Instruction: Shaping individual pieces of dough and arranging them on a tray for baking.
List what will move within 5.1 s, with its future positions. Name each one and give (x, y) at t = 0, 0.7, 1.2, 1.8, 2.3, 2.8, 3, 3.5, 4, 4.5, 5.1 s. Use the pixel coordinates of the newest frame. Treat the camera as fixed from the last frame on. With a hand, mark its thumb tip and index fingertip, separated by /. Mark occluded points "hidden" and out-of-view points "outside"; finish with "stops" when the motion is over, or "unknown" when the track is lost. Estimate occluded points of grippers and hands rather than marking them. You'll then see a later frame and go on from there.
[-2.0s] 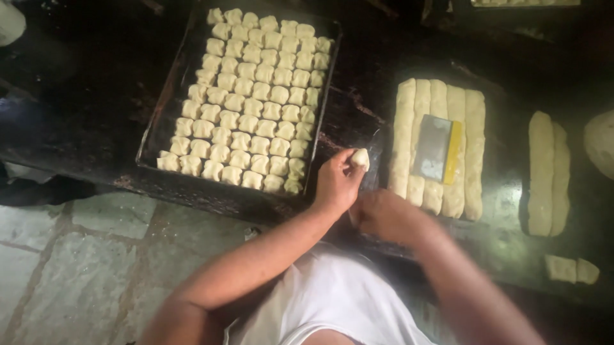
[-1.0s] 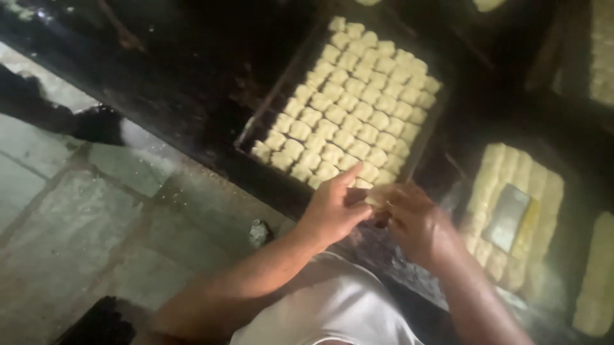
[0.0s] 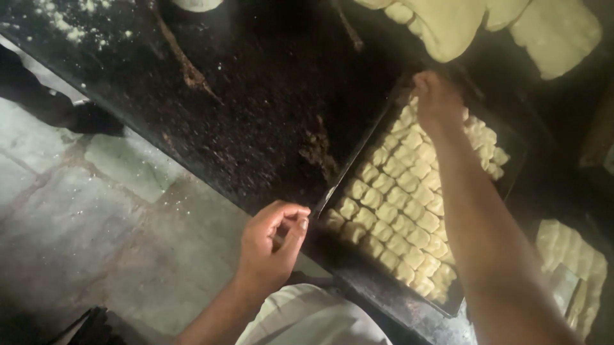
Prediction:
small dough piece: (416, 94) (396, 93) stops
small dough piece: hidden hidden outside outside outside outside outside outside outside (485, 260) (486, 267)
tiny dough scrap: hidden hidden hidden hidden hidden hidden (485, 309) (486, 292) stops
left hand: (304, 222)/(305, 215) (354, 259)/(353, 258) (465, 335)/(464, 327) outside outside outside outside outside outside/(468, 336) (385, 298)/(399, 271) (349, 269)/(353, 257)
right hand: (418, 83)/(419, 77) (469, 203)/(466, 192) outside outside unknown

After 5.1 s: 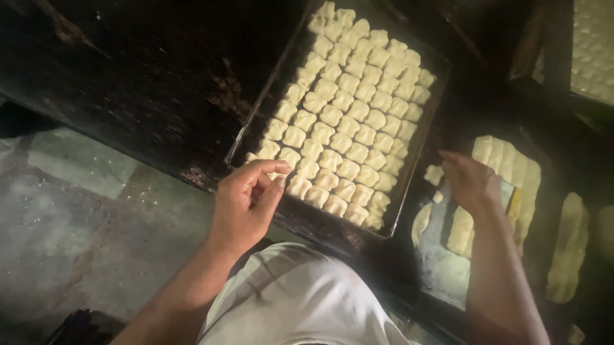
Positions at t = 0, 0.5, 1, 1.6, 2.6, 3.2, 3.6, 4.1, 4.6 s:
small dough piece: (434, 174) (411, 88) (334, 40) (312, 30) stops
small dough piece: (575, 334) hidden hidden hidden (494, 326) (435, 206) (435, 213) (453, 251) (449, 249)
left hand: (283, 181)/(286, 169) (264, 175)/(266, 164) (236, 182)/(238, 165) (273, 172)/(277, 162) (454, 292)/(455, 283) (437, 214)/(440, 200) (435, 214)/(436, 210) (459, 272)/(463, 263) (462, 250)/(461, 250)
right hand: (441, 166)/(444, 152) (406, 102)/(416, 81) (338, 47)/(336, 28) (371, 40)/(373, 40) (514, 337)/(516, 335) (425, 238)/(429, 229) (410, 267)/(410, 258) (462, 254)/(468, 244) (451, 275)/(463, 271)

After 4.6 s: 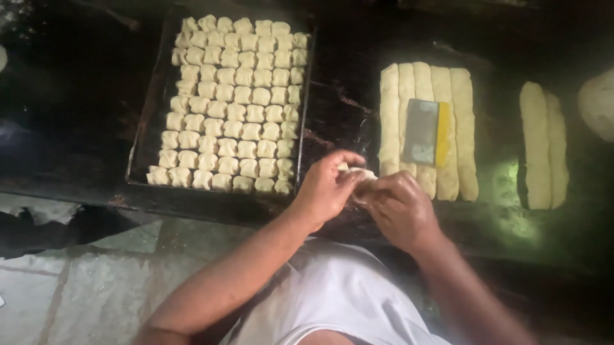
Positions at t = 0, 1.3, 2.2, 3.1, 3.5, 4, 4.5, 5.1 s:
small dough piece: (360, 178) (239, 177) (184, 72) hidden hidden hidden hidden hidden
left hand: (363, 173)/(367, 174) (229, 189)/(218, 157) (125, 192)/(121, 176) (253, 188)/(252, 177) (274, 208)/(273, 196) (262, 211)/(259, 198) (171, 171)/(161, 159) (167, 156)/(128, 122)
right hand: (372, 200)/(373, 191) (243, 174)/(235, 160) (191, 81)/(179, 77) (482, 130)/(483, 125) outside outside (522, 52)/(507, 47) (233, 31)/outside

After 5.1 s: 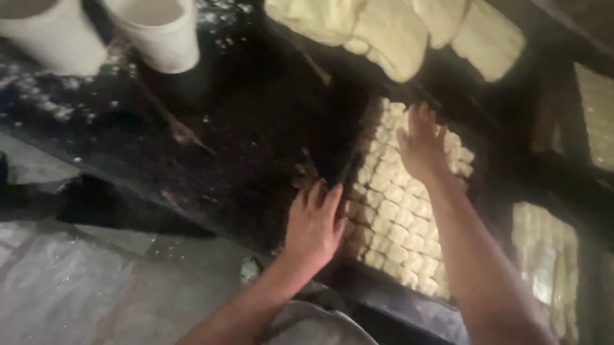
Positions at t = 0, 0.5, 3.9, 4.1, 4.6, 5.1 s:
left hand: (341, 215)/(334, 179) (338, 202)/(335, 174) (323, 169)/(311, 152) (307, 173)/(296, 153) (307, 187)/(297, 166) (311, 183)/(300, 163)
right hand: (399, 132)/(411, 107) (366, 182)/(366, 155) unknown

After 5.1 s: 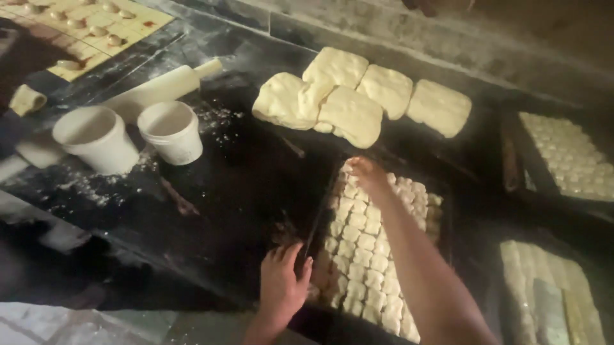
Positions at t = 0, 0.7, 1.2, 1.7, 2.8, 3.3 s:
baking tray filled with shaped dough: (379, 247) (379, 247) (379, 247) (379, 247) (392, 249) outside
left hand: (307, 257)/(298, 242) (324, 262)/(314, 245) (321, 265)/(312, 246) (322, 267)/(314, 248) (302, 262)/(295, 248) (324, 258)/(305, 236)
right hand: (350, 167)/(348, 166) (398, 236)/(418, 217) (385, 254)/(398, 233) (403, 312)/(403, 318) (451, 298)/(463, 262) outside

